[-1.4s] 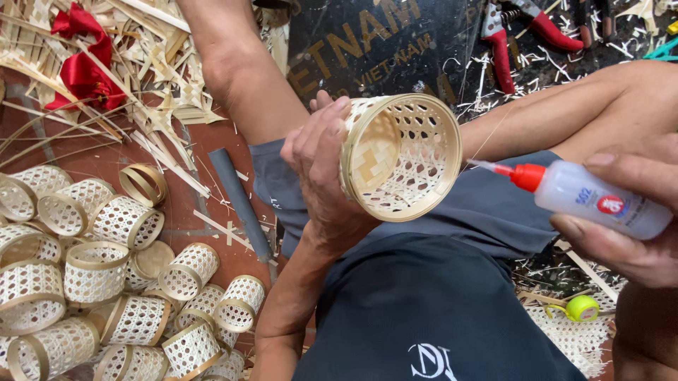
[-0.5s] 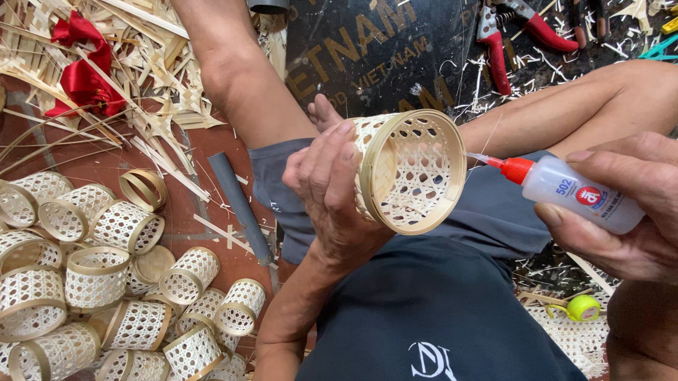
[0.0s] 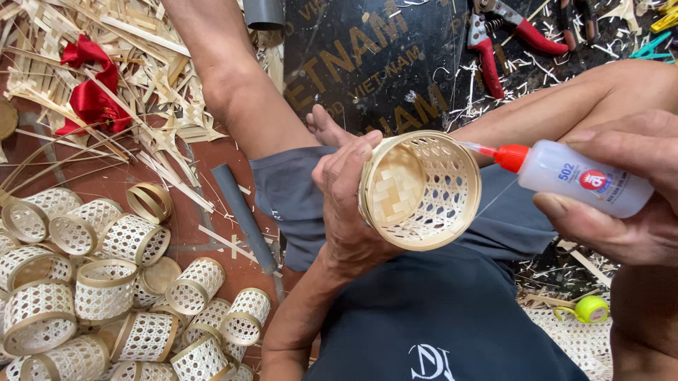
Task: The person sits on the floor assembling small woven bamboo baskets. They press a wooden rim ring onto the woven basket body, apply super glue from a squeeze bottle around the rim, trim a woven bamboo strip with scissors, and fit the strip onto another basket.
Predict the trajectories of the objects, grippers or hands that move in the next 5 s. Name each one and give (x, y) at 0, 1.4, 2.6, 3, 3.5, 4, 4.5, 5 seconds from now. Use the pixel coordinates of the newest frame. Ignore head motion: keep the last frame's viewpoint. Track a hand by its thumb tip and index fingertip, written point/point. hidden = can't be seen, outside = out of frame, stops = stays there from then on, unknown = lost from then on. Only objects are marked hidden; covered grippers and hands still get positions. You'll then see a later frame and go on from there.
woven bamboo basket: (418, 190) (423, 252) (437, 211) (451, 208) (408, 133) (422, 109) (434, 115) (390, 112)
super glue bottle with red cap: (577, 178) (419, 223) hidden (476, 201) (530, 170) (494, 164) (473, 167) (495, 160)
left hand: (429, 199)/(364, 150) (438, 315)/(423, 183) (428, 222)/(408, 199) (438, 210)/(417, 176) (424, 189)/(370, 101) (356, 121)/(397, 100) (367, 124)/(409, 103) (324, 144)/(355, 98)
right hand: (548, 204)/(582, 141) (494, 272)/(473, 235) (492, 290)/(452, 241) (515, 258)/(479, 203) (500, 191)/(480, 155) (489, 186)/(503, 138) (481, 184)/(492, 141) (509, 175)/(506, 140)

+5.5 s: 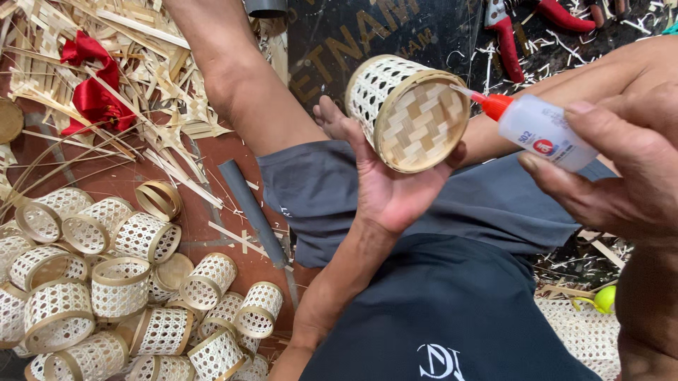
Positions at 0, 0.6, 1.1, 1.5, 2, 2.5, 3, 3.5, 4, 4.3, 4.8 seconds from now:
woven bamboo basket: (408, 113) (422, 120) (427, 120) (407, 112) (400, 106) (414, 109) (434, 106) (408, 105) (372, 24) (330, 57) (248, 157)
super glue bottle with red cap: (542, 131) (541, 143) (532, 142) (554, 137) (620, 71) (633, 39) (612, 16) outside outside hidden hidden
left hand: (352, 123)/(398, 88) (355, 132)/(435, 94) (360, 138)/(430, 92) (353, 147)/(363, 91) (430, 161)/(364, 93) (398, 124)/(399, 84) (442, 171)/(410, 77) (429, 165)/(361, 63) (401, 64)/(356, 0) (352, 105)/(309, 42) (284, 163)/(165, 173)
right hand: (526, 147)/(529, 105) (526, 154)/(547, 119) (528, 155)/(550, 114) (558, 155)/(583, 116) (627, 99)/(623, 69) (626, 72)/(613, 51) (595, 25)/outside unknown

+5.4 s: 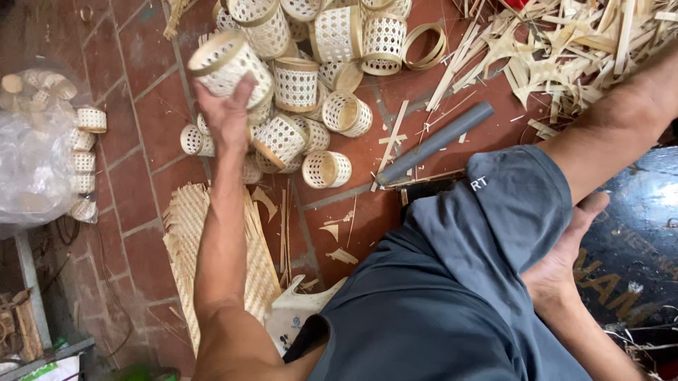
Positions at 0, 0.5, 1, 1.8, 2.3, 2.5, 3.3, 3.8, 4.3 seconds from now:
woven bamboo basket: (230, 68) (331, 110) stops
left hand: (258, 76)/(215, 55) (344, 128)/(299, 96) (432, 164)/(426, 163) (521, 229)/(533, 217) (528, 184)/(554, 164) (529, 187)/(554, 164) (535, 210)/(556, 183) (534, 233)/(553, 205) (554, 278)/(587, 261)
right hand: (607, 201)/(534, 167) (610, 201)/(532, 172) (677, 321)/outside outside outside outside outside outside outside

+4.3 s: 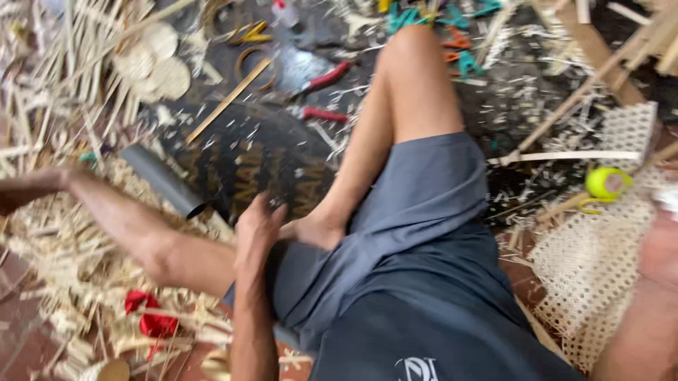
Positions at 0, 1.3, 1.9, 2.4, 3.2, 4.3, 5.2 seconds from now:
woven bamboo strip: (667, 199) (227, 170) (210, 203) (225, 213) (249, 212) (227, 224) (288, 165)
dark metal scissors: hidden (518, 81) (311, 154) (322, 154) (322, 135) (472, 44) (464, 62)
left hand: (287, 204)/(270, 189) (283, 134)/(288, 123) (270, 155)/(265, 148) (278, 161)/(270, 155) (301, 168)/(289, 163) (302, 172)/(303, 166) (372, 169)/(371, 164)
right hand: outside (498, 114)/(510, 100) (323, 193)/(304, 162) (334, 189)/(321, 172) (331, 166)/(333, 163) (451, 98)/(449, 74) (398, 121)/(388, 108)

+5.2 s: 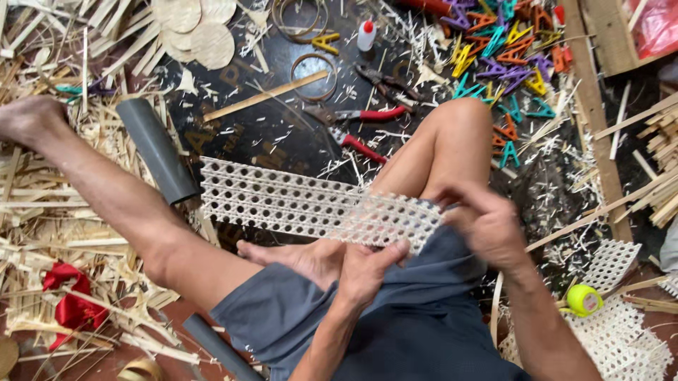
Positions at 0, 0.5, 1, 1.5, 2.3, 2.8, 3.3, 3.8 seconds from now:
woven bamboo strip: (318, 206) (306, 208) (291, 204) (289, 210) (245, 291) (249, 274) (234, 284) (233, 278)
left hand: (404, 242)/(405, 237) (399, 242)/(399, 236) (379, 235)/(382, 232) (363, 224)/(370, 204) (218, 289)/(208, 270) (283, 304)/(225, 270) (265, 309)/(211, 288) (232, 280)/(202, 262)
right hand: (448, 210)/(441, 193) (425, 211)/(422, 213) (416, 213)/(419, 213) (370, 235)/(363, 204) (251, 273)/(251, 265) (240, 258)/(236, 263) (238, 275)/(227, 273) (242, 265)/(234, 241)

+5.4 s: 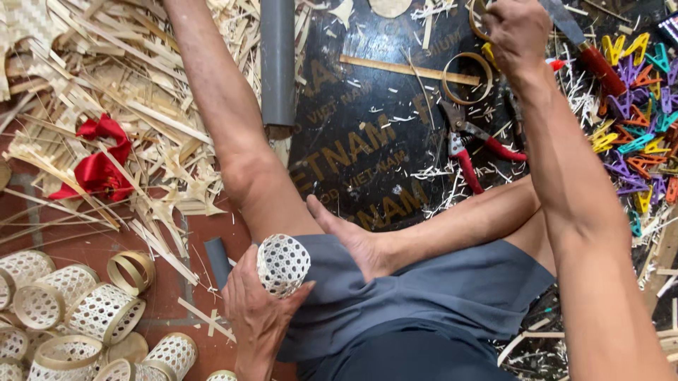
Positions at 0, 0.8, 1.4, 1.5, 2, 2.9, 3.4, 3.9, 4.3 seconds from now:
woven bamboo strip: (283, 265) (268, 277) (286, 263) (292, 257) (297, 254) (299, 271) (261, 272) (265, 254) (275, 251)
bamboo rim ring: (483, 18) (429, 131) (278, 256) (276, 257) (276, 261) (291, 260) (246, 259) (244, 253) (242, 252)
darker bamboo rim ring: (466, 78) (466, 78) (466, 78) (466, 78) (466, 78) (466, 78) (466, 78) (475, 83) (412, 137)
left hand: (312, 282)/(252, 246) (301, 289)/(236, 263) (313, 272)/(255, 250) (311, 272)/(265, 238) (319, 263)/(270, 240) (285, 257)/(285, 239) (228, 282)/(238, 279) (234, 285)/(245, 276) (241, 279)/(248, 256)
right hand: (479, 6)/(477, 9) (482, 147)/(461, 159) (318, 251)/(319, 256) (314, 251)/(311, 252) (311, 261)/(302, 251) (325, 246)/(314, 240) (363, 188)/(359, 176) (493, 70)/(489, 74) (442, 128)/(431, 121)

